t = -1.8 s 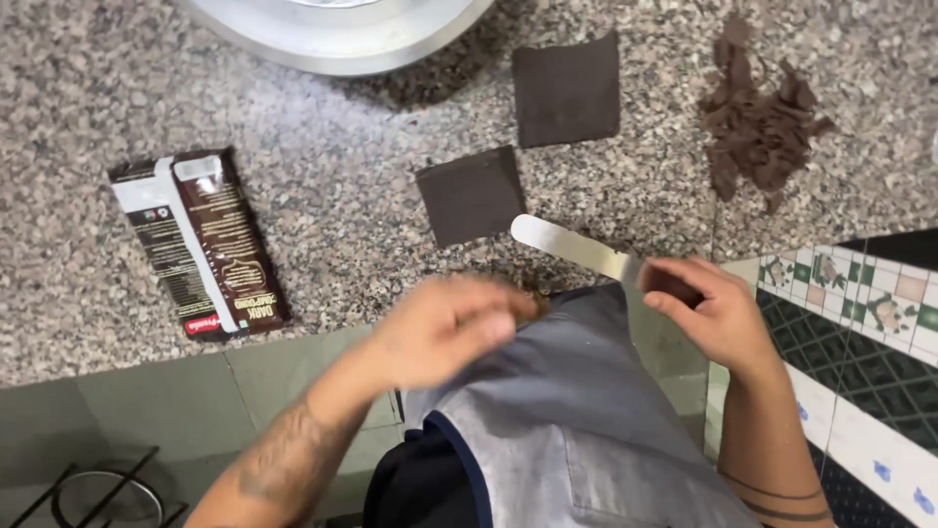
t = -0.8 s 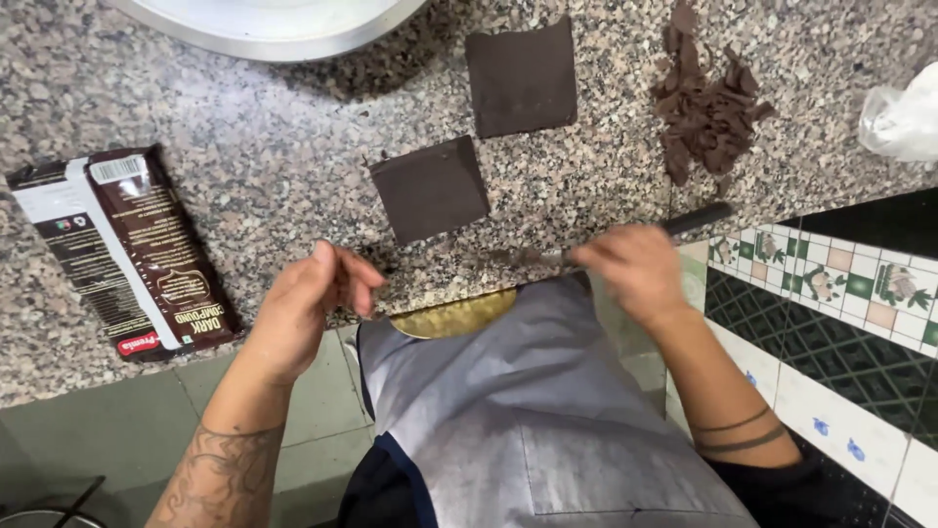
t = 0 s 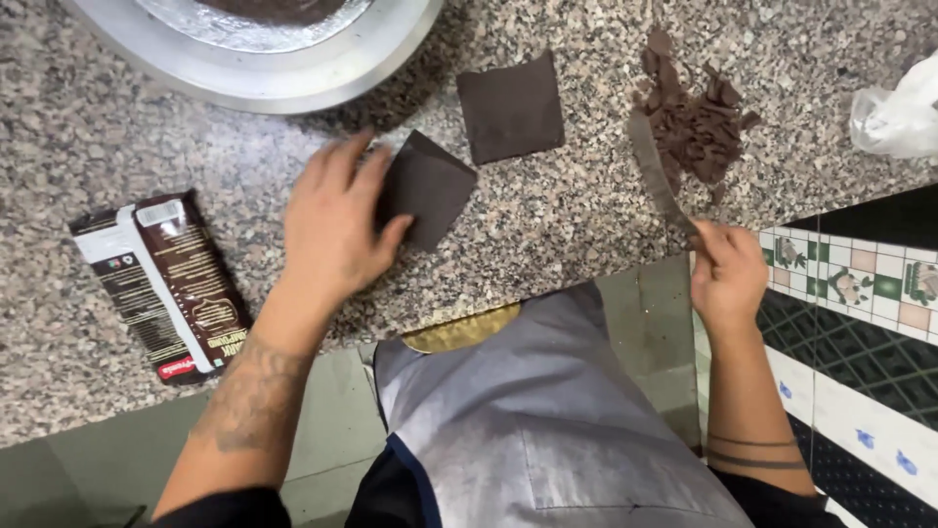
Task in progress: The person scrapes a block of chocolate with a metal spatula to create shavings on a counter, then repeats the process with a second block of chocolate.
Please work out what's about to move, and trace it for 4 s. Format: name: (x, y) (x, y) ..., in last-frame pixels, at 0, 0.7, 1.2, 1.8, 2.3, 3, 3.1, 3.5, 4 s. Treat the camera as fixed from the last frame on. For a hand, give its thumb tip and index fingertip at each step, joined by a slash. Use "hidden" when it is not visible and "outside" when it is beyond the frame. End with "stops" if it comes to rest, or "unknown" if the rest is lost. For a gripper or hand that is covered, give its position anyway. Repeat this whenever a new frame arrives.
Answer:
metal spatula with black handle: (674, 205) (608, 206) (618, 194) (640, 234) (619, 225) (599, 206) (597, 207) (584, 216) (497, 259)
square dark chocolate slab: (421, 188) (438, 287) (434, 297) stops
square dark chocolate slab: (510, 109) (510, 109) (510, 109) (450, 151) (447, 149) (433, 203) (433, 219) (430, 224) (405, 223)
left hand: (403, 221)/(384, 148) (416, 281)/(382, 283) (477, 231)/(469, 172) (456, 189)/(434, 102) (485, 189)/(416, 96) (404, 220)/(448, 162) (405, 235)/(451, 183) (415, 247)/(440, 178) (415, 283)/(399, 214)
right hand: (703, 243)/(694, 218) (610, 249)/(616, 233) (616, 239)/(623, 219) (631, 271)/(635, 255) (612, 267)/(621, 247) (600, 258)/(607, 234) (598, 259)/(602, 237) (588, 264)/(594, 241) (521, 276)/(511, 255)

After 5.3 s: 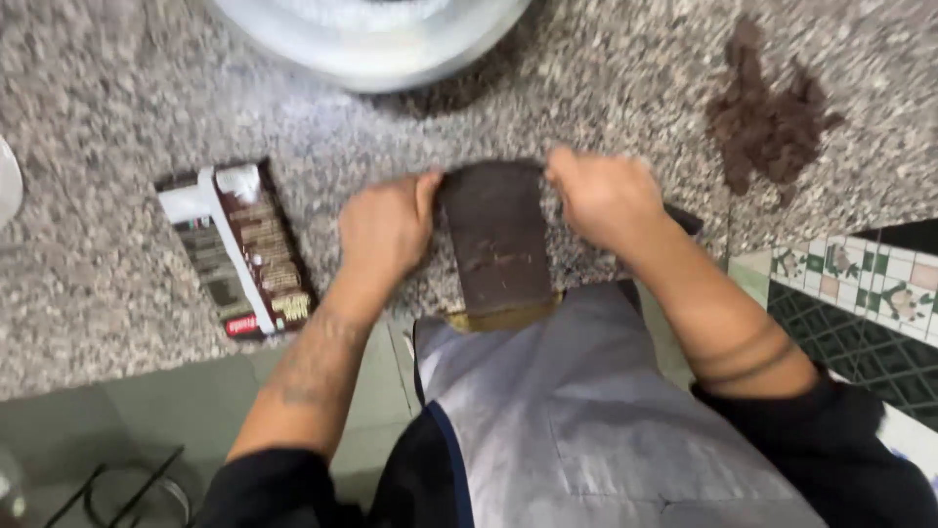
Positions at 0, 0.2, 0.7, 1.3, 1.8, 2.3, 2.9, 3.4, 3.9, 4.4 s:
metal spatula with black handle: (557, 173) (558, 255) (578, 259) (565, 209) (557, 166) (559, 130) (572, 221) (563, 234) (560, 238) (554, 241)
left hand: (437, 183)/(422, 205) (458, 259)/(445, 270) (477, 263)/(453, 283) (451, 225)/(434, 242) (441, 186)/(420, 209) (450, 161)/(421, 196) (465, 214)/(435, 244) (459, 235)/(430, 262) (461, 242)/(434, 268) (450, 247)/(431, 280)
right hand: (558, 186)/(562, 179) (569, 253)/(564, 247) (577, 246)/(579, 241) (576, 215)/(576, 214) (568, 191)/(574, 191) (566, 138)/(578, 129) (566, 218)/(574, 217) (560, 237)/(568, 233) (558, 241)/(575, 237) (554, 241)/(565, 234)

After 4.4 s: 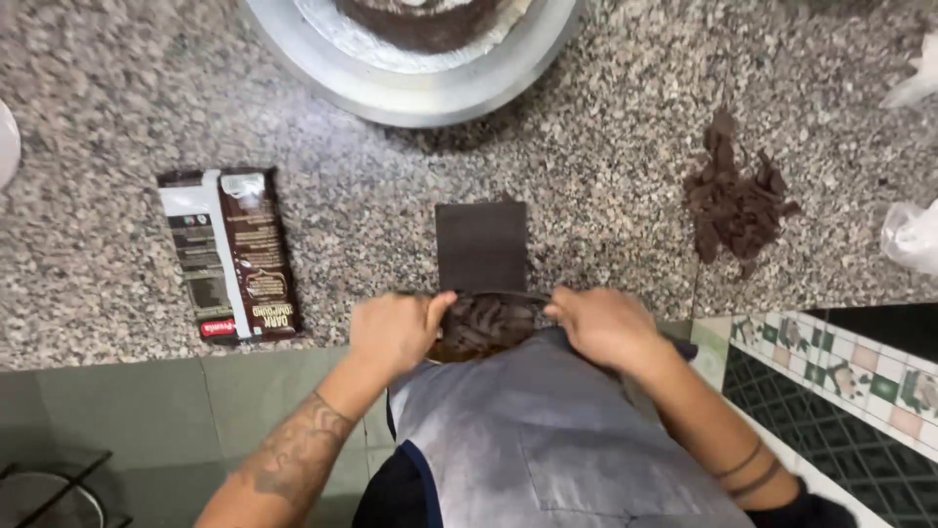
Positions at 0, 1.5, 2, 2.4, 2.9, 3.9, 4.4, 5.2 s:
metal spatula with black handle: (551, 302) (545, 235) (539, 220) (547, 293) (565, 256) (552, 260) (542, 245) (542, 309)
left hand: (453, 297)/(428, 326) (432, 223)/(412, 246) (421, 217)/(393, 227) (445, 280)/(426, 290) (455, 250)/(425, 268) (450, 248)/(416, 268) (430, 233)/(398, 247) (439, 300)/(408, 319)
right hand: (551, 302)/(561, 295) (545, 232)/(566, 232) (542, 227)/(562, 226) (558, 292)/(560, 292) (572, 259)/(584, 259) (555, 265)/(575, 264) (547, 248)/(562, 243) (537, 306)/(556, 303)

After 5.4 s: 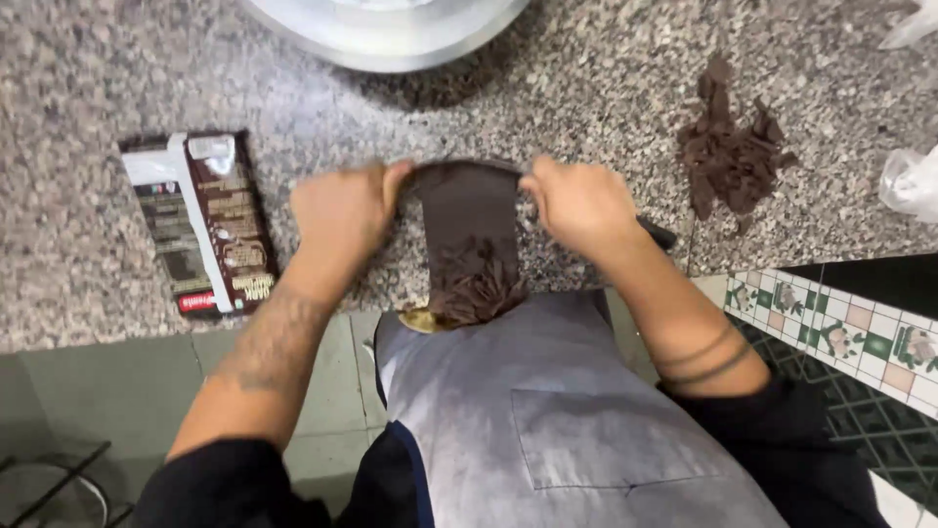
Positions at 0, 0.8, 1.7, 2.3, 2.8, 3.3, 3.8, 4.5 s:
metal spatula with black handle: (528, 176) (540, 233) (558, 263) (575, 183) (566, 154) (539, 206) (536, 244) (542, 242)
left hand: (407, 185)/(379, 205) (426, 227)/(398, 241) (451, 258)/(425, 278) (451, 172)/(420, 198) (441, 149)/(415, 172) (423, 176)/(405, 190) (423, 226)/(396, 246) (357, 211)/(378, 209)
right hand: (527, 199)/(548, 196) (542, 239)/(558, 233) (564, 273)/(569, 265) (573, 209)/(580, 204) (575, 173)/(575, 168) (548, 219)/(543, 210) (547, 254)/(547, 242) (568, 269)/(561, 250)

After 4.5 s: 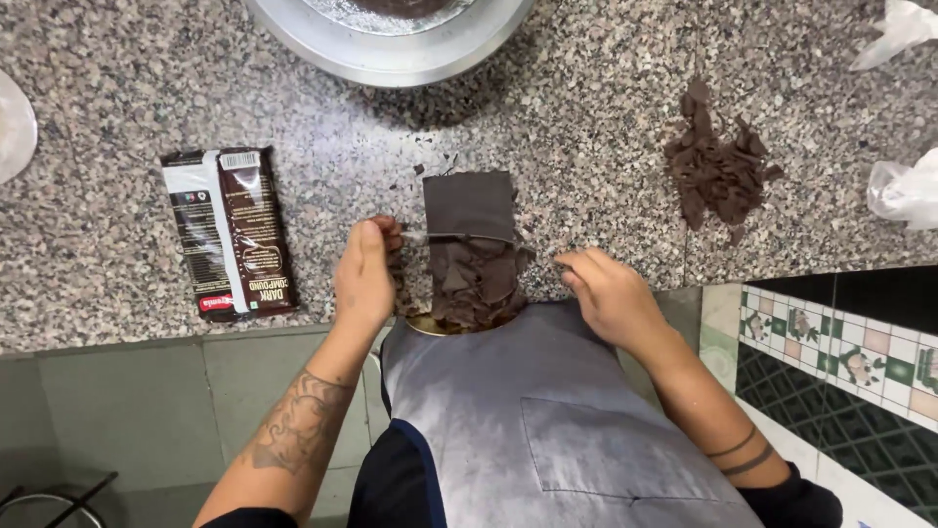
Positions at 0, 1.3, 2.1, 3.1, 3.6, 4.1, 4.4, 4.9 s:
metal spatula with black handle: (539, 252) (513, 234) (568, 218) (808, 211) (689, 232) (582, 216) (568, 263) (570, 276)
square dark chocolate slab: (475, 279) (475, 280) (478, 277) (826, 77) (489, 157) (295, 187) (295, 167) (295, 167)
bunch of chocolate shavings: (476, 285) (476, 281) (477, 274) (707, 140) (674, 149) stops
left hand: (369, 227)/(390, 227) (419, 277)/(428, 275) (436, 265)/(436, 273) (758, 77)/(772, 57) (434, 150)/(428, 142) (257, 198)/(260, 202) (331, 217)/(312, 208) (432, 204)/(428, 205)
right hand: (566, 277)/(558, 259) (539, 268)/(524, 262) (585, 263)/(570, 260) (735, 263)/(783, 241) (663, 271)/(685, 242) (580, 260)/(588, 223) (578, 304)/(577, 275) (581, 313)/(579, 278)

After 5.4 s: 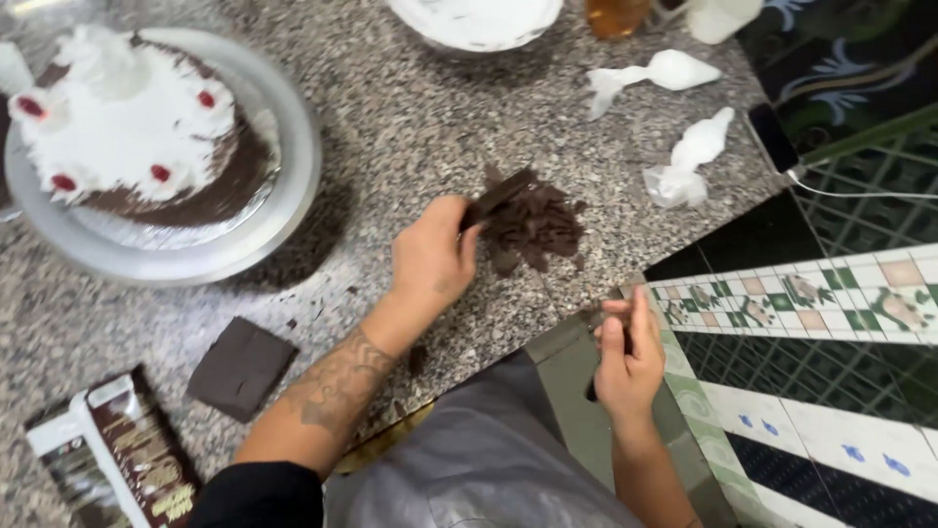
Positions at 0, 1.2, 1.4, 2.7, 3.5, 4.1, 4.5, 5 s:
metal spatula with black handle: (613, 315) (445, 369) (426, 368) (455, 309) (486, 277) (484, 274) (484, 268) (471, 276)
square dark chocolate slab: (494, 198) (301, 315) (268, 332) (244, 361) (362, 375) (343, 377) (351, 374) (345, 381)
left hand: (473, 228)/(463, 214) (248, 353)/(229, 353) (214, 370)/(194, 371) (205, 380)/(191, 387) (332, 392)/(326, 404) (361, 377)/(324, 336) (365, 352)/(336, 329) (275, 388)/(206, 385)
right hand: (607, 321)/(631, 286) (457, 367)/(438, 373) (444, 363)/(423, 369) (490, 330)/(480, 318) (501, 292)/(494, 277) (499, 291)/(494, 277) (499, 289)/(495, 275) (489, 297)/(489, 285)

